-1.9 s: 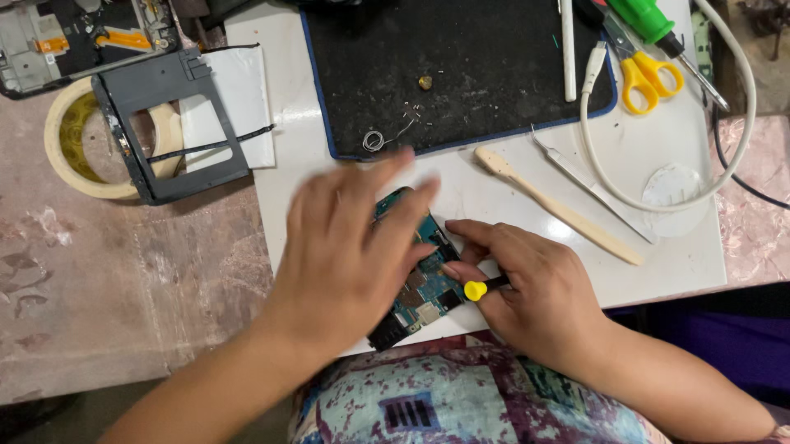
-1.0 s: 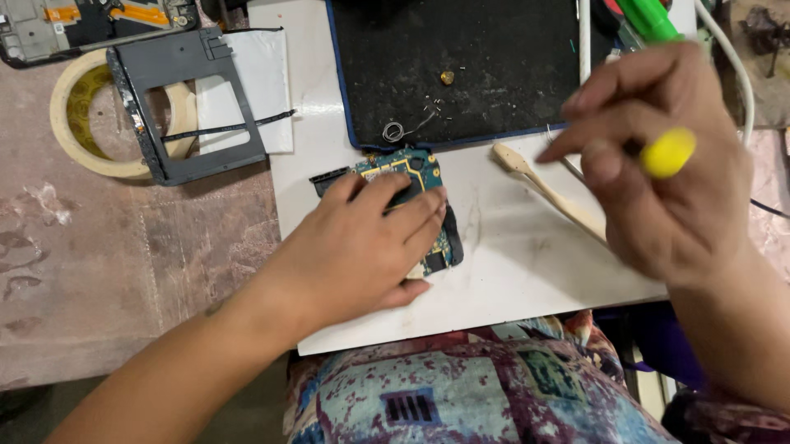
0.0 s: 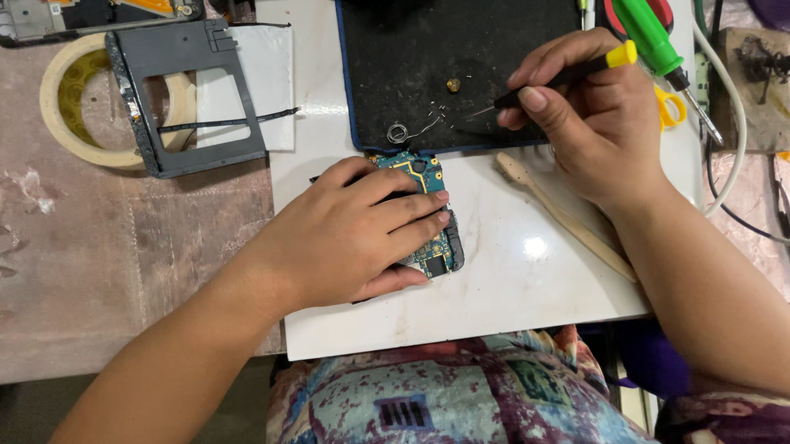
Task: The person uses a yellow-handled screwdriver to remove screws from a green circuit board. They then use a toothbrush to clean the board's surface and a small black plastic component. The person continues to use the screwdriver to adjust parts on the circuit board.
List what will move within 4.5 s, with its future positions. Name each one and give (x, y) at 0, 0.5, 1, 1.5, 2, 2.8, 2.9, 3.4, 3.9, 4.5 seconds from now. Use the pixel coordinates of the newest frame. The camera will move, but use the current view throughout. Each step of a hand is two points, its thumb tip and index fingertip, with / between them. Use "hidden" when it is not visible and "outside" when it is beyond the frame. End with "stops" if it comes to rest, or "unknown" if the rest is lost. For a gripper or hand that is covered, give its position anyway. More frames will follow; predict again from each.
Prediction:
black screwdriver with yellow cap: (555, 80) (492, 136) (449, 145) (495, 200) (487, 217) (502, 187) (500, 200) (492, 213) (472, 202) (459, 224)
left hand: (424, 284)/(438, 221) (425, 277)/(435, 222) (419, 276)/(435, 216) (416, 274)/(429, 217) (416, 267)/(422, 218) (414, 267)/(424, 217) (413, 266)/(423, 217) (417, 267)/(429, 216) stops
right hand: (528, 95)/(543, 83) (503, 144)/(481, 120) (476, 136)/(457, 113) (483, 209)/(456, 186) (479, 215)/(448, 196) (500, 198)/(475, 182) (506, 208)/(481, 190) (498, 219)/(474, 201) (484, 207)/(458, 191) (480, 215)/(448, 195)

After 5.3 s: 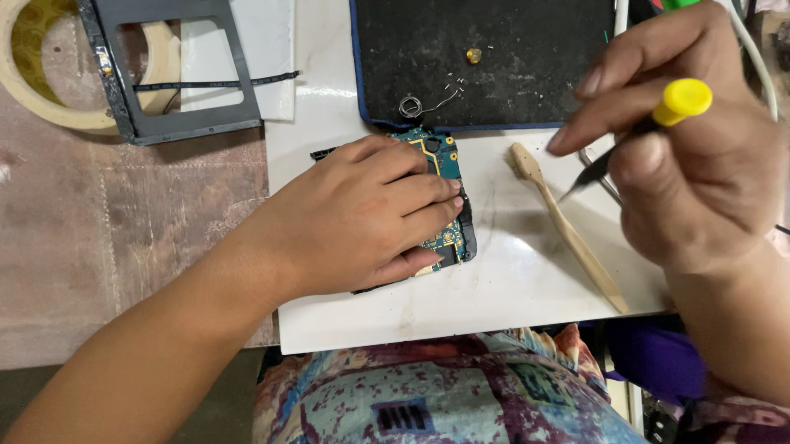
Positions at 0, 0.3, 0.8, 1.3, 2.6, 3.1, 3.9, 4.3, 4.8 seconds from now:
black screwdriver with yellow cap: (627, 146) (557, 160) (551, 169) (548, 176) (548, 186) (521, 181) (496, 197) (506, 188) (490, 195)
right hand: (602, 143)/(580, 127) (556, 175)/(567, 132) (545, 178)/(563, 143) (538, 187)/(557, 155) (514, 195)/(553, 166) (533, 193)/(530, 158) (522, 222)/(529, 183) (496, 221)/(521, 167) (494, 209)/(520, 175)

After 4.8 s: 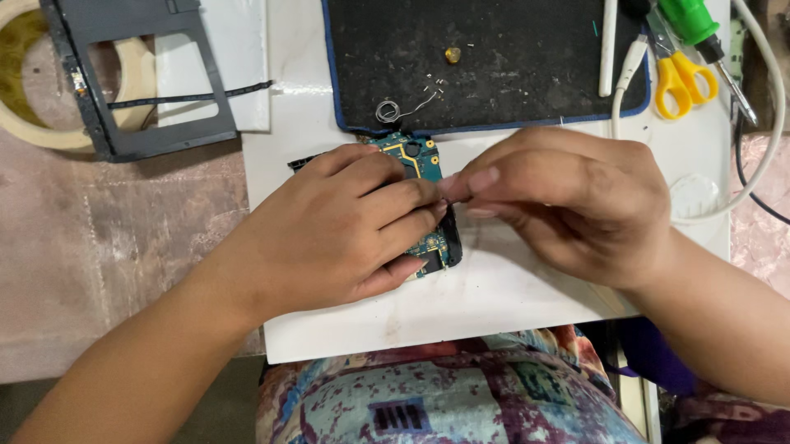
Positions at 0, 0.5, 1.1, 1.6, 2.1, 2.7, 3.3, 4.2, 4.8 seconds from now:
black screwdriver with yellow cap: (462, 200) (478, 189) (460, 197) (478, 190) (470, 194) (462, 199) (458, 200) (463, 201) (483, 185)
left hand: (412, 266)/(433, 215) (412, 263)/(433, 213) (408, 269)/(436, 232) (409, 266)/(436, 229) (408, 265)/(439, 231) (402, 270)/(452, 222) (401, 270)/(436, 229) (406, 266)/(436, 230) (409, 260)/(442, 224)
right hand: (469, 214)/(487, 179) (464, 212)/(489, 154) (474, 233)/(482, 186) (474, 222)/(481, 170) (481, 210)/(476, 193) (461, 216)/(470, 179) (479, 227)/(486, 187) (486, 232)/(495, 200) (480, 222)/(478, 205)

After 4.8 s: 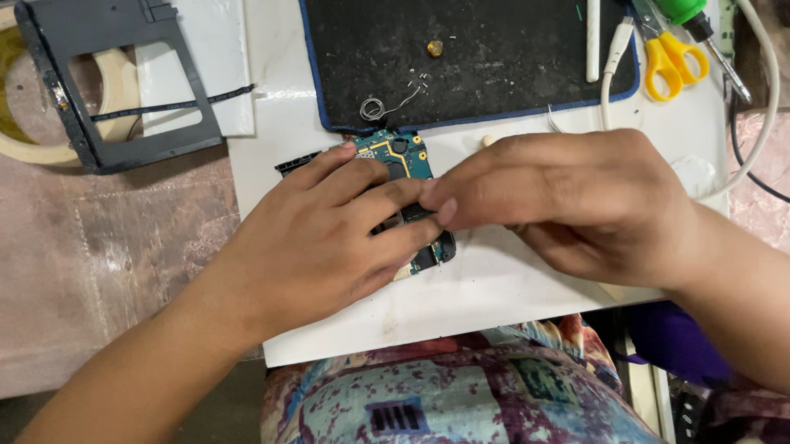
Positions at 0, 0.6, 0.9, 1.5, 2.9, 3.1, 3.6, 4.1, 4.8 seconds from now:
black screwdriver with yellow cap: (469, 180) (491, 160) (470, 183) (462, 186) hidden hidden hidden hidden hidden
left hand: (403, 258)/(434, 221) (396, 266)/(425, 231) (396, 263)/(424, 227) (392, 260)/(432, 232) (402, 263)/(429, 240) (397, 261)/(442, 227) (397, 257)/(451, 224) (398, 261)/(436, 231) (399, 264)/(441, 224)
right hand: (468, 218)/(463, 201) (488, 169)/(485, 115) (480, 210)/(480, 145) (476, 218)/(477, 172) (458, 220)/(467, 188) (443, 239)/(463, 188) (449, 214)/(455, 179) (456, 224)/(473, 177) (454, 214)/(477, 177)

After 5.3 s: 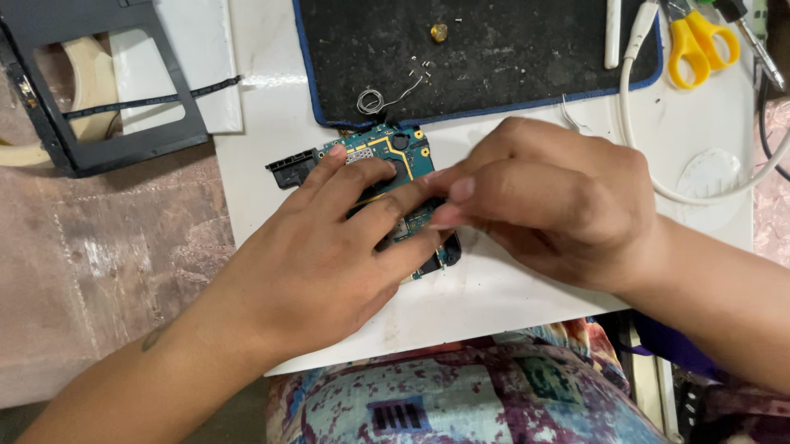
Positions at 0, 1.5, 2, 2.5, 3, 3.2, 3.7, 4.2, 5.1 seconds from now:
black screwdriver with yellow cap: hidden (663, 18) (526, 12) outside (513, 11) (486, 50) (467, 51) (459, 53) (470, 212)
left hand: (403, 269)/(436, 233) (400, 278)/(442, 235) (403, 279)/(441, 239) (402, 279)/(445, 235) (400, 272)/(434, 245) (401, 281)/(434, 249) (401, 288)/(438, 245) (400, 283)/(435, 247) (385, 267)/(433, 238)
right hand: (439, 212)/(460, 184) (582, 58)/outside (497, 58)/outside (487, 23)/outside (517, 70)/outside (465, 75)/(473, 50) (461, 74)/(461, 55) (462, 75)/(462, 56) (490, 223)/(465, 200)

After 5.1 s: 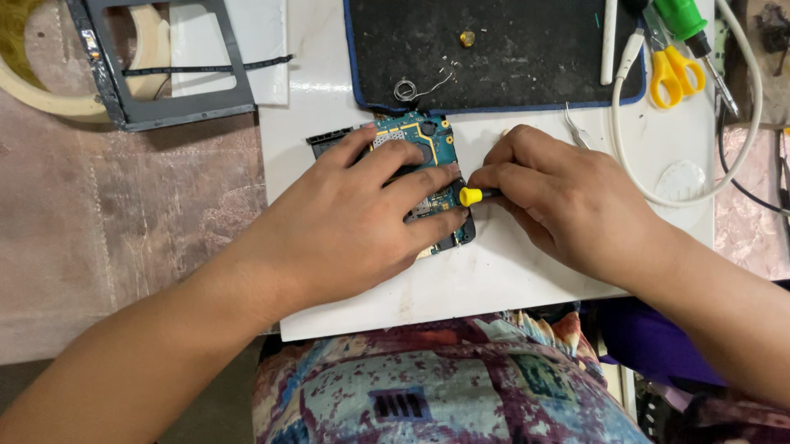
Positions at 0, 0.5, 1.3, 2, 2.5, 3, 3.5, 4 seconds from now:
black screwdriver with yellow cap: (484, 194) (479, 201) (470, 221) (523, 218) (506, 202) (483, 205) (486, 202) (490, 204)
left hand: (407, 239)/(452, 214) (423, 244)/(465, 229) (415, 248)/(443, 232) (415, 246)/(457, 228) stops
right hand: (501, 206)/(481, 182) (500, 199)/(476, 181) (500, 219)/(472, 190) (529, 221)/(504, 199) (512, 203)/(495, 178) (491, 212)/(471, 184) (495, 210)/(478, 184) (501, 210)/(478, 187)

